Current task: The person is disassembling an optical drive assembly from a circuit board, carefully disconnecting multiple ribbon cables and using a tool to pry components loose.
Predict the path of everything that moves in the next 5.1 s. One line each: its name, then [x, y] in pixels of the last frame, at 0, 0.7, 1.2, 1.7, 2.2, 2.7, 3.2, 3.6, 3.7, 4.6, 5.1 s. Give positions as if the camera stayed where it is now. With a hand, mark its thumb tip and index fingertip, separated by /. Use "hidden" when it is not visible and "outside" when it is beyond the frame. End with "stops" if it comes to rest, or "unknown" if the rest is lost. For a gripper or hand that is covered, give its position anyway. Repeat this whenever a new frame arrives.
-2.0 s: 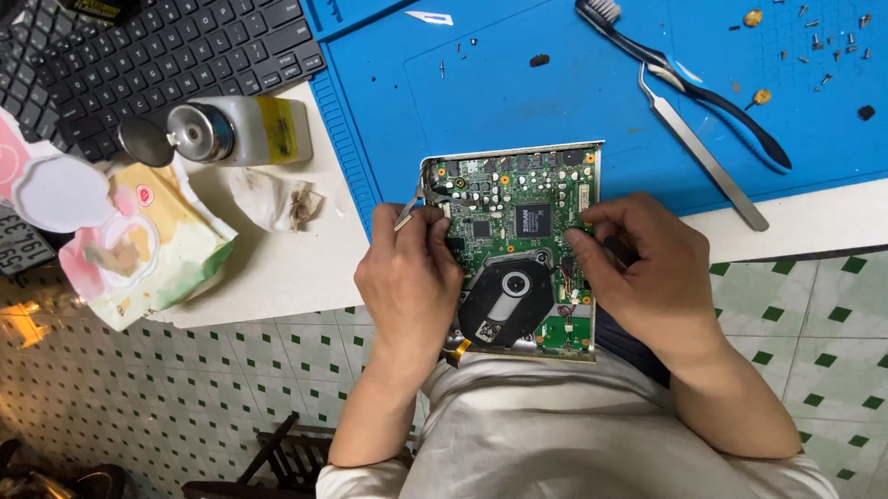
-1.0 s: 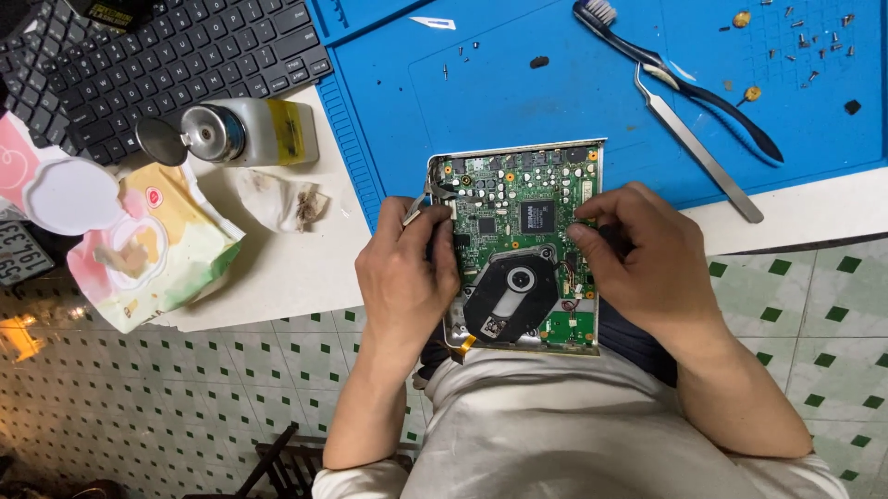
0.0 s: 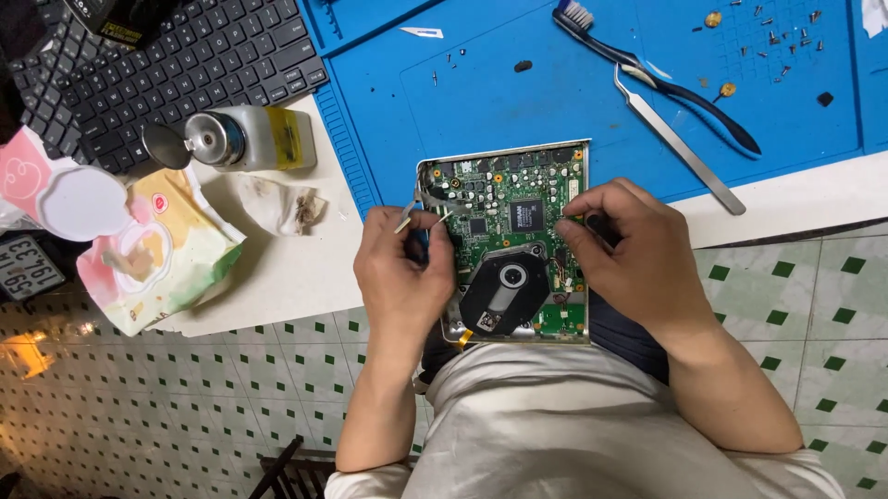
thin grey cable with white connectors: [444, 327] [436, 306] [415, 291] [376, 286] [370, 255] [392, 177] [439, 138] [421, 162] [421, 162] [433, 140] [437, 142]
black tweezer-like pry tool: [602, 230] [540, 266] [527, 276] [525, 287] [504, 295] [564, 237] [566, 230] stops
left hand: [436, 231]/[437, 226] [429, 266]/[436, 263] [415, 313]/[393, 234] [436, 314]/[434, 307] [424, 268]/[425, 272] [425, 226]/[406, 247] [424, 204]/[411, 220] [431, 213]/[428, 213] [431, 213]/[429, 212] [438, 209]/[420, 202] [440, 228]/[430, 225]
right hand: [566, 221]/[567, 213] [528, 264]/[525, 234] [465, 277]/[462, 279] [459, 292]/[450, 294] [449, 300]/[437, 282] [540, 223]/[537, 194] [538, 217]/[535, 191] stops

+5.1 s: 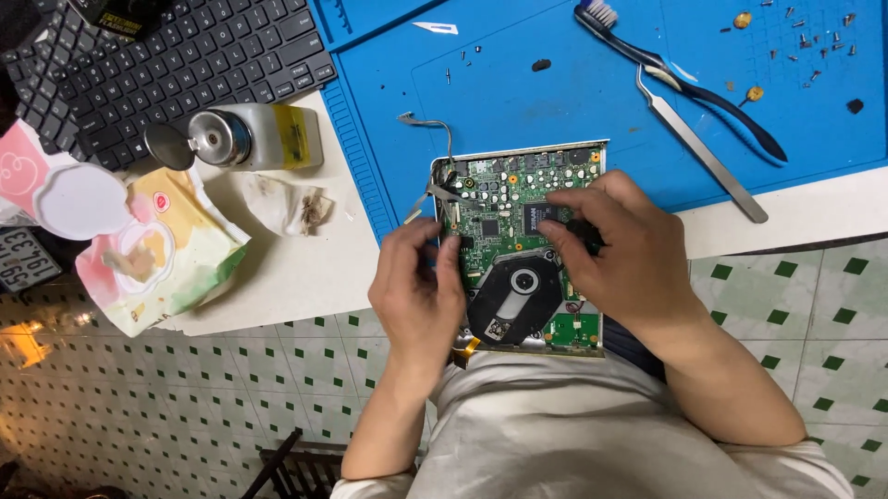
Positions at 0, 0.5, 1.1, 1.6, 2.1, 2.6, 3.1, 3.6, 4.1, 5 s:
thin grey cable with white connectors: [450, 144] [450, 144] [447, 142] [451, 141] [444, 142] [445, 141] [445, 144] [448, 145] [449, 147] [404, 205]
left hand: [451, 233]/[441, 229] [449, 244]/[458, 227] [457, 251]/[455, 221] [459, 249]/[462, 225] [468, 254]/[456, 224] [469, 254]/[456, 223] [471, 259]/[457, 224] [469, 261]/[444, 233] [450, 230]/[451, 207] [377, 227]/[393, 227]

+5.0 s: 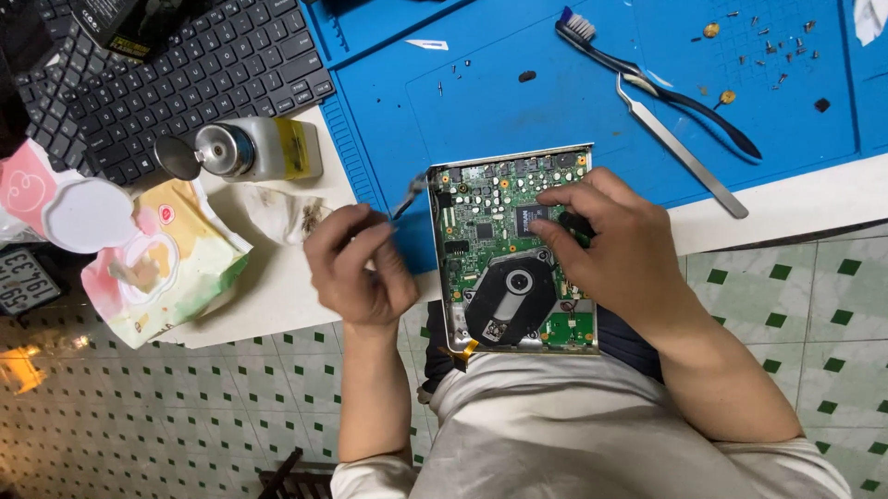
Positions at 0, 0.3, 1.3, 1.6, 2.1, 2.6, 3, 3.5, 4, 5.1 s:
thin grey cable with white connectors: [400, 209] [342, 308] [437, 235] [436, 230] [439, 229] [442, 224] [445, 222] [450, 217] [451, 217] hidden
left hand: [374, 231]/[389, 230] [286, 386]/[277, 379] [431, 240]/[432, 239] [428, 238]/[429, 236] [426, 233]/[429, 234] [435, 231]/[437, 233] [436, 237]/[434, 221] [438, 224]/[443, 216] [441, 227]/[440, 222] [465, 249]/[450, 214]

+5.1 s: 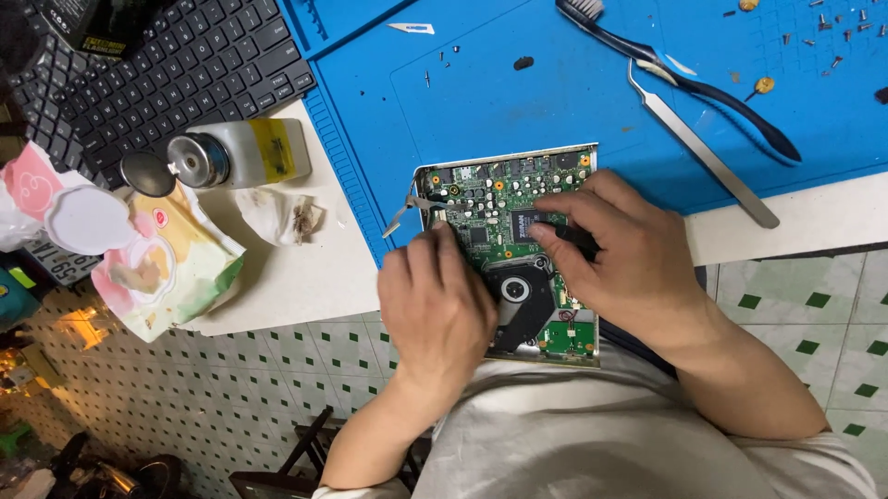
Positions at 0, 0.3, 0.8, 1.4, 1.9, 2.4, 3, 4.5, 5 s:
thin grey cable with white connectors: hidden hidden hidden hidden hidden [422, 297] [418, 313] [371, 362] [381, 347]
black tweezer-like pry tool: [579, 240] [580, 239] [580, 238] [481, 251] [473, 224] [485, 225] [512, 259] [507, 325] [515, 326]
left hand: [456, 257]/[439, 219] [441, 247]/[438, 224] [444, 248]/[444, 224] [438, 251]/[438, 224] [439, 252]/[435, 224] [380, 290]/[367, 266] [400, 313]/[408, 318] [424, 316]/[424, 309] [434, 296]/[436, 290]
right hand: [535, 231]/[540, 206] [536, 228]/[541, 206] [534, 229]/[543, 205] [515, 220]/[483, 221] [506, 205]/[461, 208] [515, 219]/[457, 197] [528, 261]/[479, 221] [454, 350]/[449, 347] [451, 344]/[452, 349]

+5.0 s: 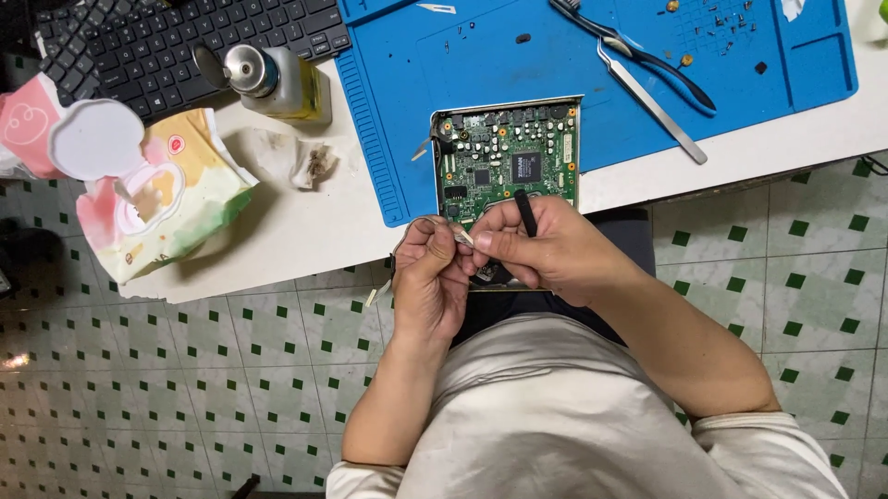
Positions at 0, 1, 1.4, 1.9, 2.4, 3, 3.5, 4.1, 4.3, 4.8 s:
thin grey cable with white connectors: [398, 254] [404, 245] [395, 225] [369, 190] [413, 157] [437, 150] [424, 144] [412, 138] [417, 136] [423, 134]
black tweezer-like pry tool: [526, 215] [520, 245] [506, 227] [593, 153] [615, 143] [603, 146] stops
left hand: [443, 223]/[441, 225] [462, 255]/[459, 254] [454, 243]/[451, 249] [419, 205]/[419, 218] [440, 172]/[438, 181] [445, 157]/[442, 161] [436, 160]/[435, 167] [436, 171]/[427, 151] [436, 168]/[429, 147] [439, 159]/[432, 147]
right hand: [470, 234]/[467, 246] [468, 248]/[467, 260] [466, 233]/[464, 248] [572, 126]/[542, 144] [638, 116]/[590, 136] [605, 129]/[567, 144] [607, 133]/[563, 151] [609, 131]/[565, 151] [601, 132]/[562, 151] [600, 131]/[560, 152]

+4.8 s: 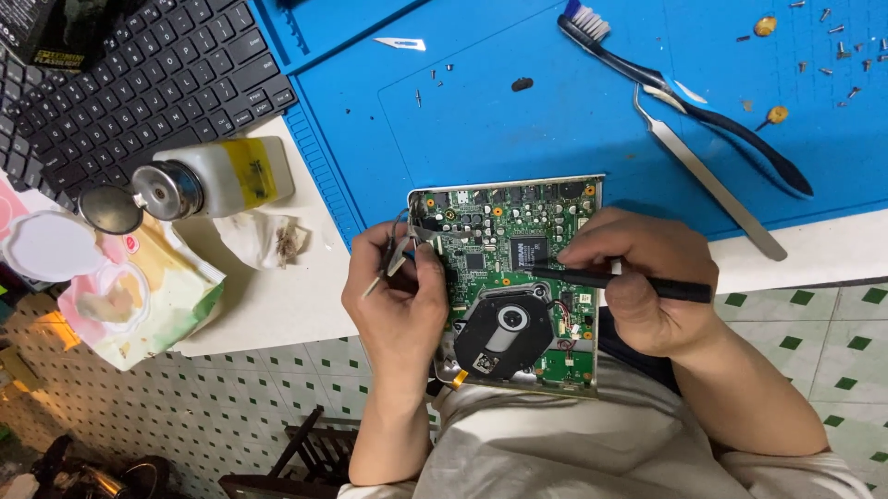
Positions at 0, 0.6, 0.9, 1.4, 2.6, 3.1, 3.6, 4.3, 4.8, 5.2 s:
thin grey cable with white connectors: [393, 233] [388, 211] [383, 219] [375, 199] [336, 261] [353, 246] [378, 226] [381, 223] [392, 218] [395, 224]
black tweezer-like pry tool: [620, 283] [619, 281] [619, 281] [622, 282] [612, 263] [613, 266] [611, 273] [611, 276] [563, 302] [516, 329]
left hand: [419, 248]/[411, 233] [418, 242]/[409, 238] [419, 245]/[406, 225] [410, 243]/[413, 233] [412, 263]/[393, 247] [411, 249]/[395, 232] [416, 252]/[396, 224] [420, 251]/[405, 227] [415, 259]/[402, 239] [412, 263]/[407, 255]
right hand: [616, 279]/[568, 259] [612, 275]/[567, 258] [614, 276]/[566, 259] [616, 273]/[568, 256] [582, 262]/[563, 234] [583, 271]/[561, 232] [578, 279]/[549, 252] [575, 283]/[548, 257] [515, 301]/[511, 280] [472, 308]/[448, 299]

